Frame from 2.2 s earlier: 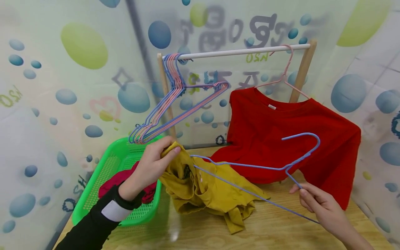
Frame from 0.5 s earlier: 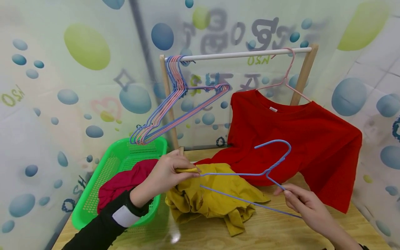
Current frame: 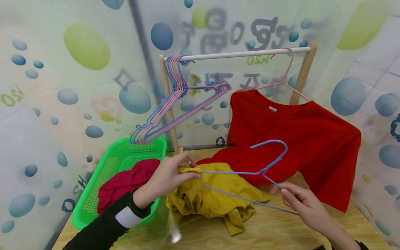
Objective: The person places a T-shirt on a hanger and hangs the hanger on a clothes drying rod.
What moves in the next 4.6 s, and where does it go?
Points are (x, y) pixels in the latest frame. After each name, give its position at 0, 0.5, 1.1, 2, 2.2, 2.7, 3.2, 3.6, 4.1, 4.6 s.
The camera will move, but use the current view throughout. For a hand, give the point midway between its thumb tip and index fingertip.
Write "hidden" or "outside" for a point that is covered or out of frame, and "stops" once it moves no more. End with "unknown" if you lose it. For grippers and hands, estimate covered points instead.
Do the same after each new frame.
blue wire hanger: (262, 174) (260, 174) (258, 172) (246, 169) (243, 168) (239, 167) (235, 165) (233, 164) (232, 165) (230, 167)
left hand: (203, 174) (201, 177) (206, 180) (210, 178) (210, 178) (213, 177) (216, 175) (219, 174) (223, 174) (227, 175)
right hand: (283, 193) (281, 192) (280, 189) (270, 184) (268, 184) (265, 183) (262, 179) (259, 179) (258, 179) (256, 181)

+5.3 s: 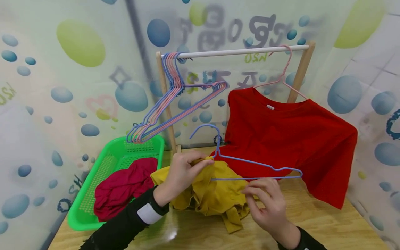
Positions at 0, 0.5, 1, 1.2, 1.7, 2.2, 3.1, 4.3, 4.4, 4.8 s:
yellow printed T-shirt: (208, 190) (204, 186) (202, 185) (201, 186) (200, 188) (208, 187) (211, 182) (216, 187) stops
blue wire hanger: (218, 154) (209, 147) (204, 145) (201, 144) (188, 139) (183, 137) (180, 142) (183, 154) (183, 155) (189, 160)
left hand: (217, 163) (210, 156) (206, 156) (203, 155) (194, 150) (189, 149) (185, 154) (185, 168) (186, 168) (193, 171)
right hand: (248, 190) (212, 206) (211, 198) (215, 192) (235, 177) (256, 169) (273, 153) (285, 153) stops

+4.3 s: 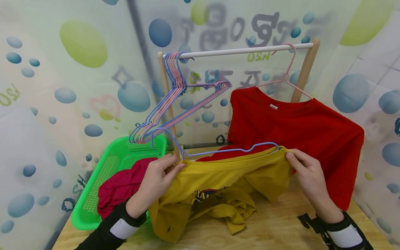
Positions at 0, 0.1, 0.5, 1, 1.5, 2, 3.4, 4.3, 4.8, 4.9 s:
yellow printed T-shirt: (217, 187) (218, 188) (218, 189) (219, 190) (219, 190) (219, 193) (219, 193) (225, 194) stops
blue wire hanger: (184, 155) (185, 156) (191, 160) (197, 160) (200, 159) (205, 162) (211, 162) (218, 162) (223, 162) (225, 163)
left hand: (186, 168) (188, 169) (194, 172) (199, 170) (201, 169) (206, 171) (212, 171) (219, 172) (223, 172) (225, 173)
right hand: (289, 154) (289, 154) (288, 157) (287, 159) (284, 164) (275, 173) (262, 172) (252, 171) (249, 170) (248, 171)

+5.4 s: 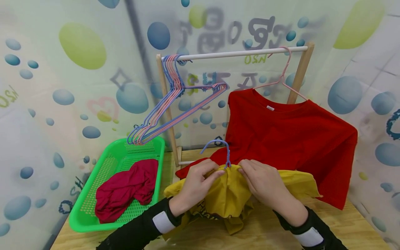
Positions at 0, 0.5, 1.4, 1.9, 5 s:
blue wire hanger: (228, 164) (233, 165) (245, 162) (251, 160) (217, 146)
left hand: (228, 174) (232, 173) (188, 181) (176, 183) (185, 166)
right hand: (245, 171) (246, 172) (257, 170) (262, 168) (302, 178)

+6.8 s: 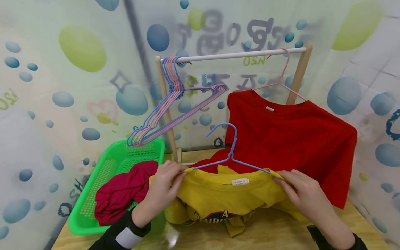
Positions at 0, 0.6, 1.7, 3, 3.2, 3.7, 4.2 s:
yellow printed T-shirt: (230, 197) (235, 195) (241, 175) (258, 142) (258, 144) stops
blue wire hanger: (231, 158) (242, 154) (272, 129) (275, 69) (271, 69) (264, 80) (260, 85)
left hand: (193, 172) (183, 163) (191, 174) (201, 185) (200, 186) (198, 185) (195, 184)
right hand: (280, 181) (289, 179) (311, 171) (309, 101) (306, 99) (301, 106) (295, 109)

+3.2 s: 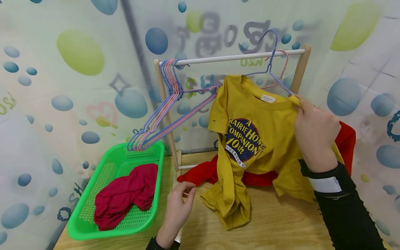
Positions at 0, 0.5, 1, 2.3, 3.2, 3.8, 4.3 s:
yellow printed T-shirt: (258, 146) (259, 148) (259, 148) (272, 149) stops
blue wire hanger: (269, 71) (263, 82) (259, 86) (263, 85) stops
blue wire hanger: hidden hidden hidden (182, 97) (182, 99) (186, 100) (202, 124)
left hand: (200, 188) (198, 187) (195, 187) (182, 181) (180, 181) (178, 180) (173, 180)
right hand: (305, 100) (300, 107) (295, 110) (172, 121) (168, 116) (172, 114) (192, 146)

